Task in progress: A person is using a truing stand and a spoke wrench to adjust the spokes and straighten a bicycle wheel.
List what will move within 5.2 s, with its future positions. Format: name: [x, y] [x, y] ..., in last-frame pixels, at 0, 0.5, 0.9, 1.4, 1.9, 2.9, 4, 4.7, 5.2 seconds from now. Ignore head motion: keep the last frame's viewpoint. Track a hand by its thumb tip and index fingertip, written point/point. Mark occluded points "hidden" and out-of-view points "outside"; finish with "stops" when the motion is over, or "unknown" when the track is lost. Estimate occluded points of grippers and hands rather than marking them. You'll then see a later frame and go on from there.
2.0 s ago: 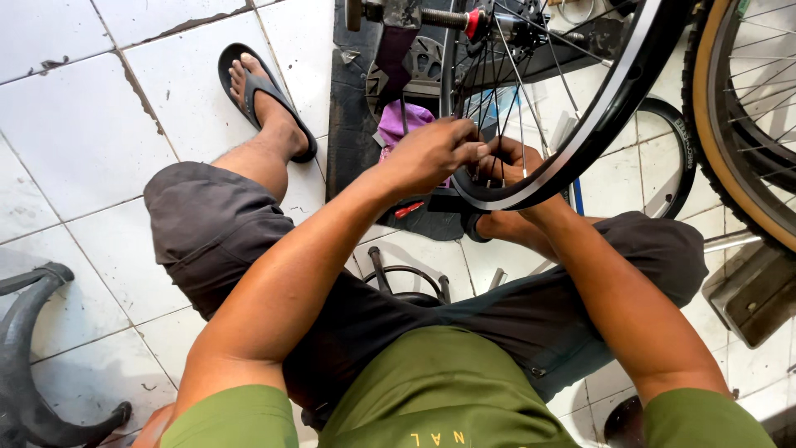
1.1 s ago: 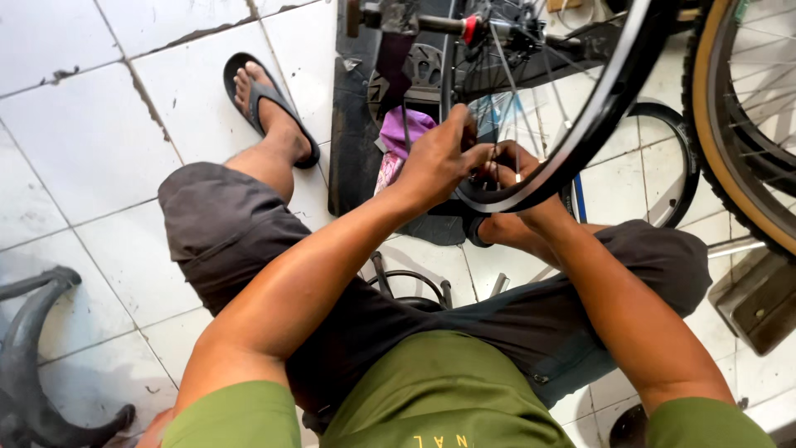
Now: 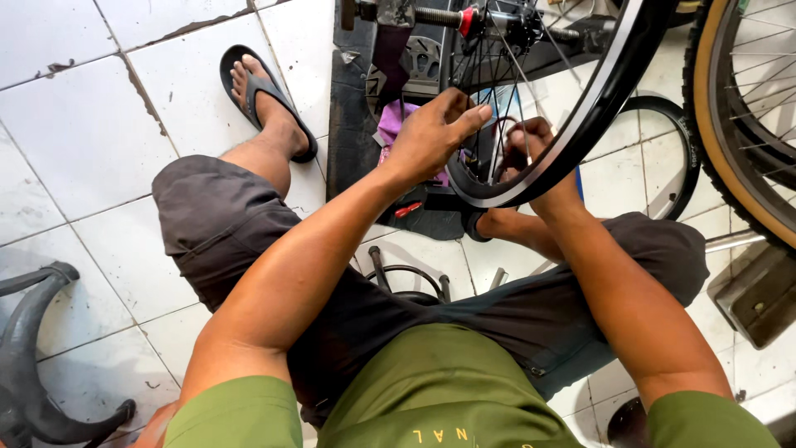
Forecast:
small red spoke wrench: [507, 129] [476, 152] [474, 157] [481, 158] [477, 160] [486, 149] [478, 152] [488, 153] [483, 156]
left hand: [487, 107]/[473, 109] [475, 107]/[481, 118] [475, 125]/[478, 120] [480, 143]/[463, 151] [484, 145]/[471, 143] [489, 122]/[474, 108] [473, 139]/[487, 139] [482, 139]/[463, 154] [486, 142]/[490, 138]
right hand: [508, 133]/[508, 135] [475, 151]/[476, 147] [461, 154]/[464, 150] [473, 157]/[473, 159] [472, 154]/[477, 158] [492, 147]/[494, 144] [480, 155]/[476, 145] [491, 151]/[483, 141] [486, 148]/[484, 137]

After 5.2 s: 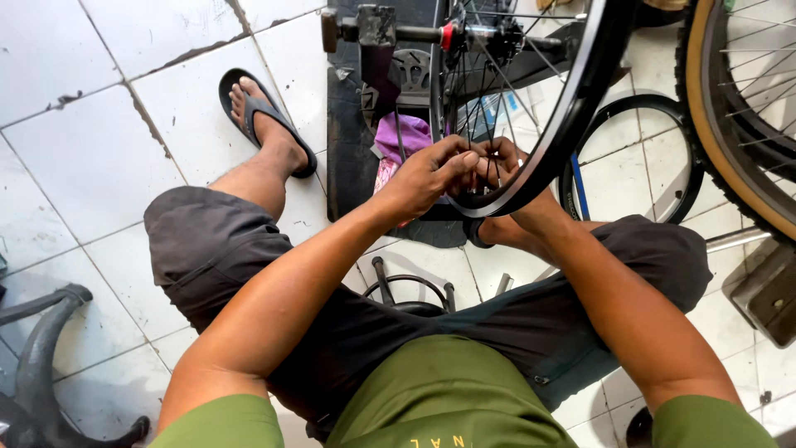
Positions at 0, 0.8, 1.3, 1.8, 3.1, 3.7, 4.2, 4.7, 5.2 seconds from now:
small red spoke wrench: [475, 167] [468, 172] [470, 171] [471, 168] [465, 166] [471, 164] [484, 147] [466, 163] [464, 161]
left hand: [474, 154]/[478, 150] [459, 151]/[450, 143] [468, 159]/[474, 147] [473, 151]/[460, 169] [475, 170]/[459, 171] [476, 141]/[448, 108] [470, 132]/[461, 123] [464, 141]/[461, 145] [468, 161]/[461, 161]
right hand: [477, 158]/[475, 148] [473, 159]/[475, 165] [478, 156]/[479, 165] [465, 167]/[461, 165] [478, 156]/[473, 159] [473, 153]/[472, 164] [487, 142]/[486, 158] [460, 159]/[469, 169] [456, 171]/[469, 171]

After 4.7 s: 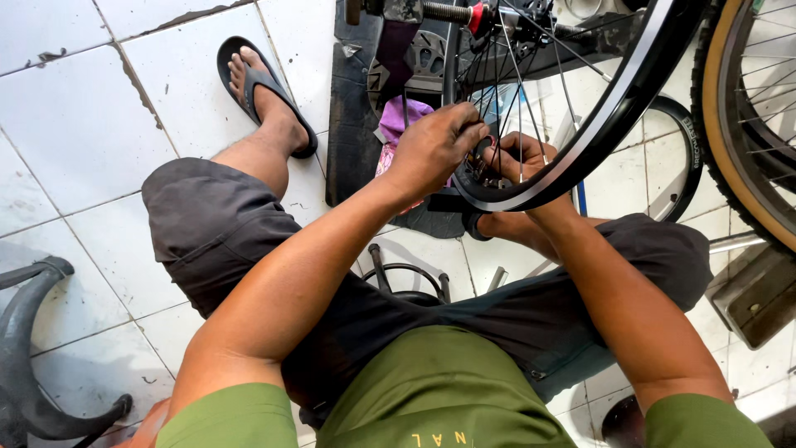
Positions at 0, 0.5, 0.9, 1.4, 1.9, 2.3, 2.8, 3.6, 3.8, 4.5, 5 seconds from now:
black spoked bicycle wheel without tire: [527, 26] [530, 23] [515, 28] [514, 24] [486, 41] [527, 21] stops
small red spoke wrench: [483, 153] [479, 151] [477, 149] [466, 152] [458, 155] [481, 149] [509, 138] hidden hidden hidden hidden
left hand: [485, 130]/[480, 133] [486, 151]/[477, 151] [474, 135]/[468, 155] [482, 148]/[480, 140] [493, 155]/[473, 158] [485, 119]/[470, 132] [487, 124]/[472, 96] [505, 134]/[479, 124] [507, 131]/[479, 130] [479, 94]/[478, 106] [499, 132]/[479, 108]
right hand: [477, 148]/[484, 160] [470, 160]/[483, 162] [480, 151]/[483, 147] [506, 139]/[502, 154] [477, 170]/[480, 164] [471, 169]/[481, 147] [517, 117]/[501, 127] [492, 123]/[485, 119] [493, 122]/[486, 119] [493, 125]/[484, 119] [507, 116]/[504, 104]

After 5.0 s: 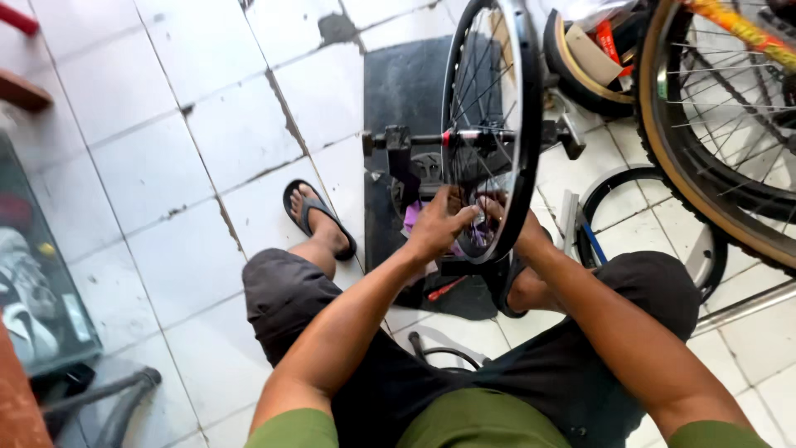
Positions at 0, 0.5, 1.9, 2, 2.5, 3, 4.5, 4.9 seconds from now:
black spoked bicycle wheel without tire: [485, 138] [503, 149] [522, 142] [533, 142] [497, 170] [483, 155] [476, 141] [494, 144]
blue wheel dishing gauge with red tape: [592, 244] [592, 244] [605, 318] [605, 316] [684, 354] [759, 337] [617, 129] [585, 133]
left hand: [480, 210]/[466, 199] [483, 226]/[478, 205] [479, 209]/[478, 211] [494, 210]/[488, 210] [481, 223]/[479, 214] [470, 266]/[473, 250] [472, 223]/[475, 215] [511, 224]/[516, 230]
right hand: [487, 200]/[486, 193] [697, 279]/[683, 267] [586, 351]/[577, 362] [586, 347]/[576, 361] [666, 410]/[644, 419] [698, 443]/outside [599, 220]/[577, 234] [566, 213]/[547, 224]

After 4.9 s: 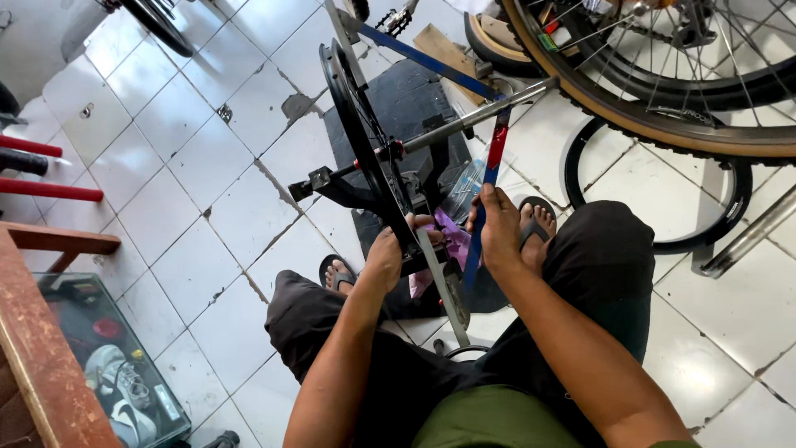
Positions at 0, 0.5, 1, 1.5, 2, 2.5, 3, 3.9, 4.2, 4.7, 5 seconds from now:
blue wheel dishing gauge with red tape: [504, 106] [495, 98] [497, 95] [493, 94] [493, 95] [496, 98] [488, 92] [494, 92] [492, 90] outside [272, 61]
left hand: [417, 212]/[431, 215] [417, 212]/[435, 222] [422, 215]/[432, 223] [414, 213]/[431, 221] [413, 211]/[432, 221] [420, 213]/[434, 227] [423, 218]/[433, 228] [428, 218]/[436, 225] [415, 208]/[429, 219] [291, 136]/[211, 88] [225, 173]/[238, 180]
right hand: [486, 184]/[475, 200] [484, 175]/[473, 192] [483, 174]/[474, 191] [484, 172]/[474, 191] [484, 173]/[475, 191] [486, 178]/[478, 196] [511, 77]/[525, 73] [502, 106]/[509, 121] [487, 141]/[473, 170] [523, 81]/[547, 99] unknown

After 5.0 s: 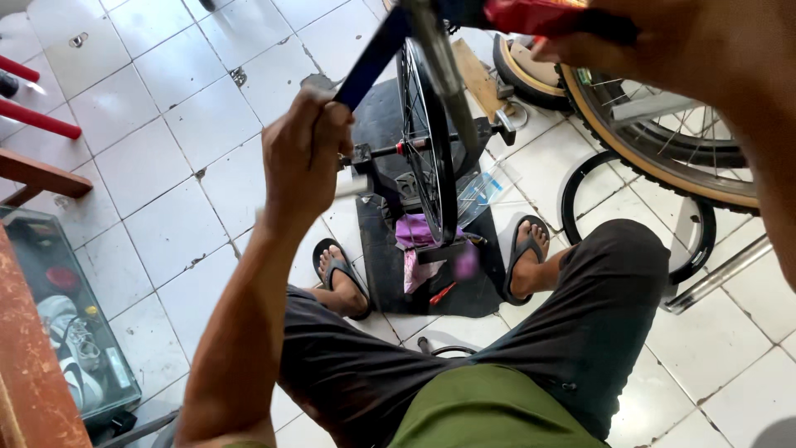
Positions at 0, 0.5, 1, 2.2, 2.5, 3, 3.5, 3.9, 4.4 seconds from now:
black spoked bicycle wheel without tire: [428, 143] [428, 143] [428, 121] [426, 120] [427, 120] [427, 119] [429, 121] [429, 138] [429, 138]
blue wheel dishing gauge with red tape: [435, 12] [256, 146] [303, 168] [304, 168] [304, 169] [303, 168] [305, 169] [278, 159] [580, 39]
left hand: [351, 109]/[353, 121] [292, 191]/[320, 196] [336, 208]/[358, 210] [336, 211]/[362, 210] [340, 211]/[364, 213] [341, 209]/[363, 210] [338, 209]/[361, 210] [329, 206]/[364, 201] [560, 223]/[567, 183]

